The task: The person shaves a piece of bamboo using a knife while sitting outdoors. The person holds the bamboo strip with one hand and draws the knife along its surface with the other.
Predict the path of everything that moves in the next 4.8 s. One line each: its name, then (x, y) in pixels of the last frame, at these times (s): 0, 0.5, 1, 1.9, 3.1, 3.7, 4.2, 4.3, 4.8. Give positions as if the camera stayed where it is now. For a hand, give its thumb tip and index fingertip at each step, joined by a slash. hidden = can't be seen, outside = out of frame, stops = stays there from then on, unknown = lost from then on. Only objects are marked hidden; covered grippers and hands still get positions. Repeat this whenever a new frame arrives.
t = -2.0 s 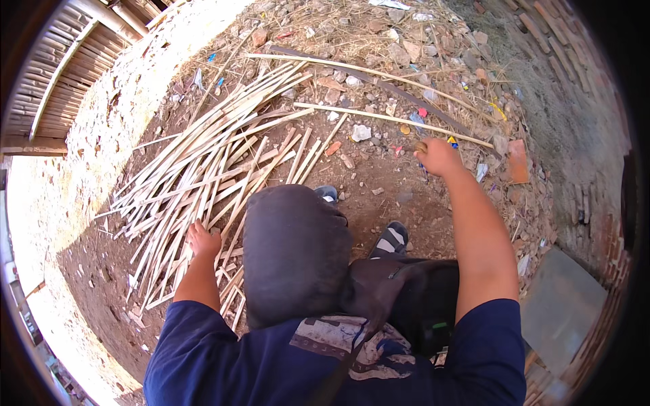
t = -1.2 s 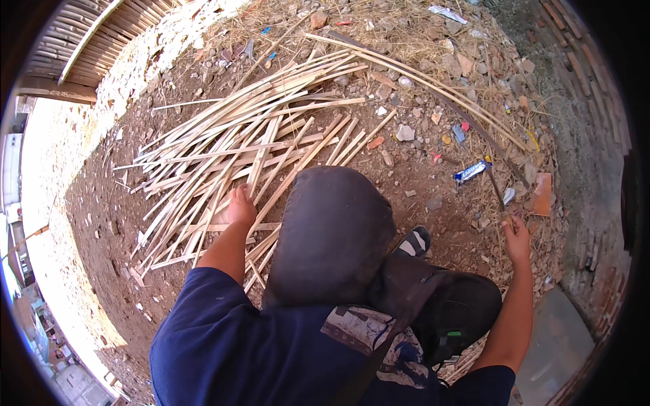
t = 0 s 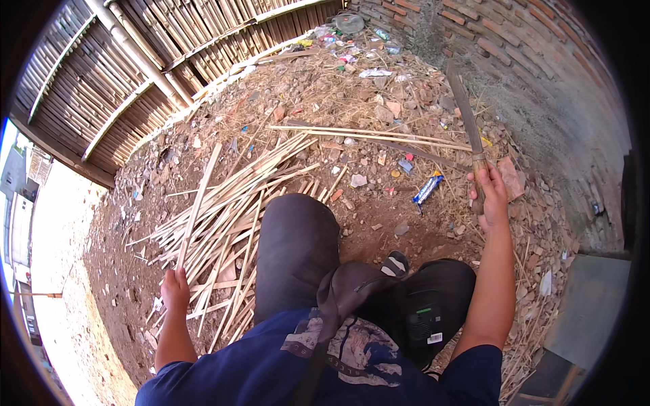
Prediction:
long dark knife: (468, 122) (441, 124) (366, 167) (359, 170) (357, 175) (398, 151) (343, 187) (355, 171) (360, 161)
wide flat bamboo strip: (198, 203) (366, 126) (409, 155) (398, 159) (406, 163) (408, 164) (383, 168) (383, 168) (384, 173)
left hand: (181, 269)/(177, 277) (305, 192)/(287, 200) (351, 202)/(334, 194) (353, 209)/(338, 202) (356, 208)/(346, 202) (362, 214)/(347, 207) (322, 232)/(309, 226) stops
right hand: (480, 167)/(477, 160) (447, 183)/(455, 169) (406, 206)/(414, 190) (402, 206)/(406, 193) (405, 201)/(410, 189) (425, 194)/(432, 183) (398, 211)/(403, 196) (400, 206)/(406, 193) (404, 205)/(408, 190)

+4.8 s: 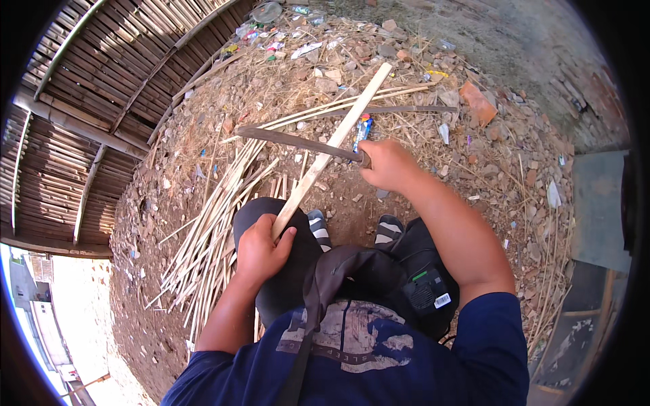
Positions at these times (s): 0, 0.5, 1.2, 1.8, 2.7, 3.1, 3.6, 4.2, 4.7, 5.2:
long dark knife: (305, 144) (310, 137) (317, 144) (338, 116) (315, 144) (306, 154) (335, 125) (320, 147) (348, 113) (317, 136)
wide flat bamboo strip: (331, 147) (332, 149) (331, 150) (333, 151) (315, 134) (338, 142) (338, 157) (341, 160) (337, 164) (331, 150)
right hand: (366, 170)/(365, 154) (365, 173)/(363, 157) (372, 164)/(371, 152) (383, 153)/(385, 140) (379, 161)/(376, 148) (371, 166)/(372, 153) (376, 160)/(377, 148) (375, 169)/(374, 156) (386, 154)/(384, 140) (373, 161)/(374, 150)

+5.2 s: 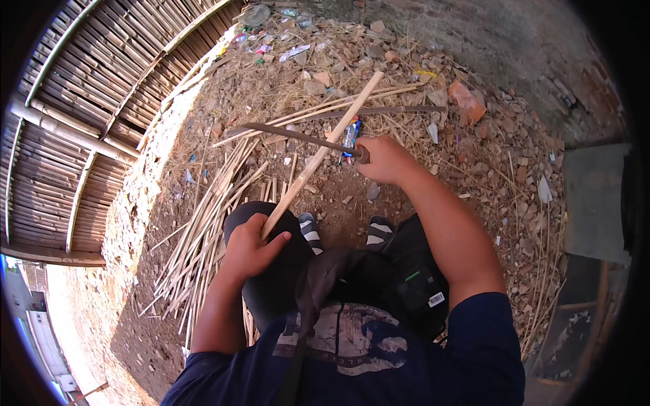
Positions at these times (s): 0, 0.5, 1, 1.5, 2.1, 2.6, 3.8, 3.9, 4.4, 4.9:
long dark knife: (307, 139) (340, 128) (329, 111) (314, 132) (357, 101) (340, 114) (316, 129) (303, 156) (317, 134) (319, 122)
wide flat bamboo strip: (321, 153) (331, 166) (325, 158) (327, 156) (331, 162) (330, 161) (324, 152) (330, 153) (328, 153) (323, 152)
right hand: (363, 163)/(364, 152) (377, 164)/(379, 154) (373, 154)/(374, 146) (376, 154)/(377, 144) (385, 150)/(386, 140) (380, 154)/(381, 142) (368, 163)/(369, 153) (368, 168)/(367, 158) (368, 165)/(367, 155) (370, 158)/(370, 149)

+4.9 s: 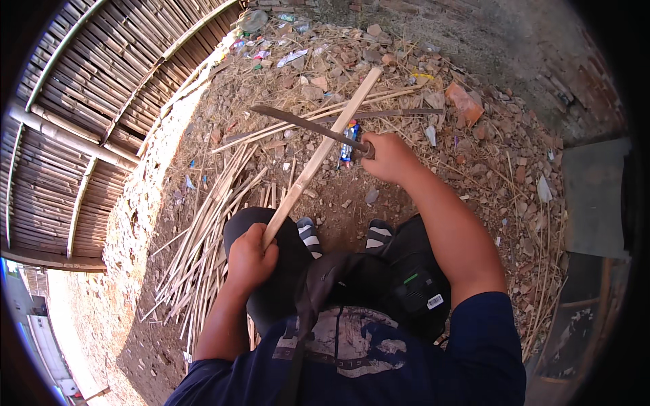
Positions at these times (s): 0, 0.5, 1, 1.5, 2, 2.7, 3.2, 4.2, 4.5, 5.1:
long dark knife: (314, 127) (306, 177) (343, 106) (338, 122) (374, 80) (288, 191) (293, 170) (315, 133) (312, 141) (300, 169)
wide flat bamboo strip: (319, 156) (330, 169) (325, 158) (325, 152) (310, 142) (280, 198) (283, 184) (297, 181) (297, 183) (293, 192)
left hand: (273, 243)/(266, 234) (275, 244)/(268, 237) (272, 244)/(267, 238) (274, 244)/(266, 238) (265, 237)/(259, 233) (239, 287)/(230, 280) (240, 277)/(235, 279) (245, 264)/(237, 270) stops
right hand: (366, 161)/(366, 152) (367, 173)/(368, 163) (379, 153)/(378, 142) (387, 151)/(387, 138) (400, 132)/(405, 119) (347, 192)/(344, 180) (354, 183)/(347, 170) (360, 168)/(357, 150) (355, 181)/(353, 172) (354, 180)/(352, 168)

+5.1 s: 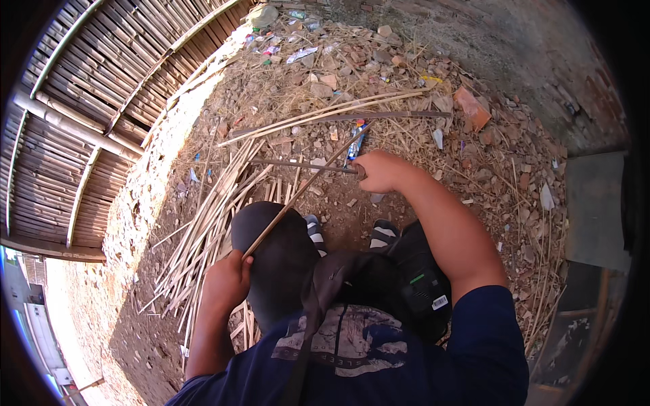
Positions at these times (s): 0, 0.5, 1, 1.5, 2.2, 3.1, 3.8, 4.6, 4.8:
long dark knife: (310, 166) (312, 158) (329, 133) (321, 143) (324, 135) (315, 139) (321, 130) (332, 124) (311, 157)
wide flat bamboo strip: (303, 189) (305, 188) (305, 183) (308, 194) (305, 181) (303, 173) (306, 176) stops
right hand: (363, 180)/(362, 168) (364, 184)/(359, 170) (371, 170)/(372, 163) (370, 178)/(370, 167) (368, 174)/(367, 166) (368, 171)/(366, 160) (370, 168)/(366, 156) (370, 169)/(371, 159) (365, 182)/(366, 170)

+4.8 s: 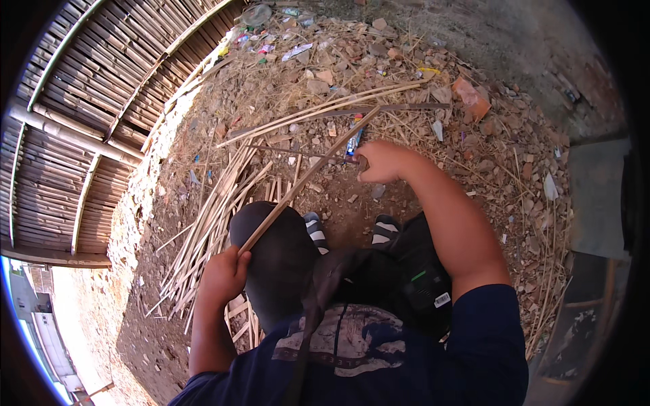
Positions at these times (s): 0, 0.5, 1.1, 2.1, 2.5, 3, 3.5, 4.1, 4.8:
long dark knife: (307, 154) (302, 151) (320, 127) (305, 143) (300, 160) (321, 131) (324, 129) (298, 164) (312, 139)
right hand: (363, 177)/(364, 165) (360, 177)/(357, 167) (362, 163)/(361, 147) (361, 170)/(357, 157) (358, 174)/(354, 162) (365, 166)/(365, 156) (371, 158)/(372, 151) (356, 180)/(352, 163) (359, 173)/(363, 158)

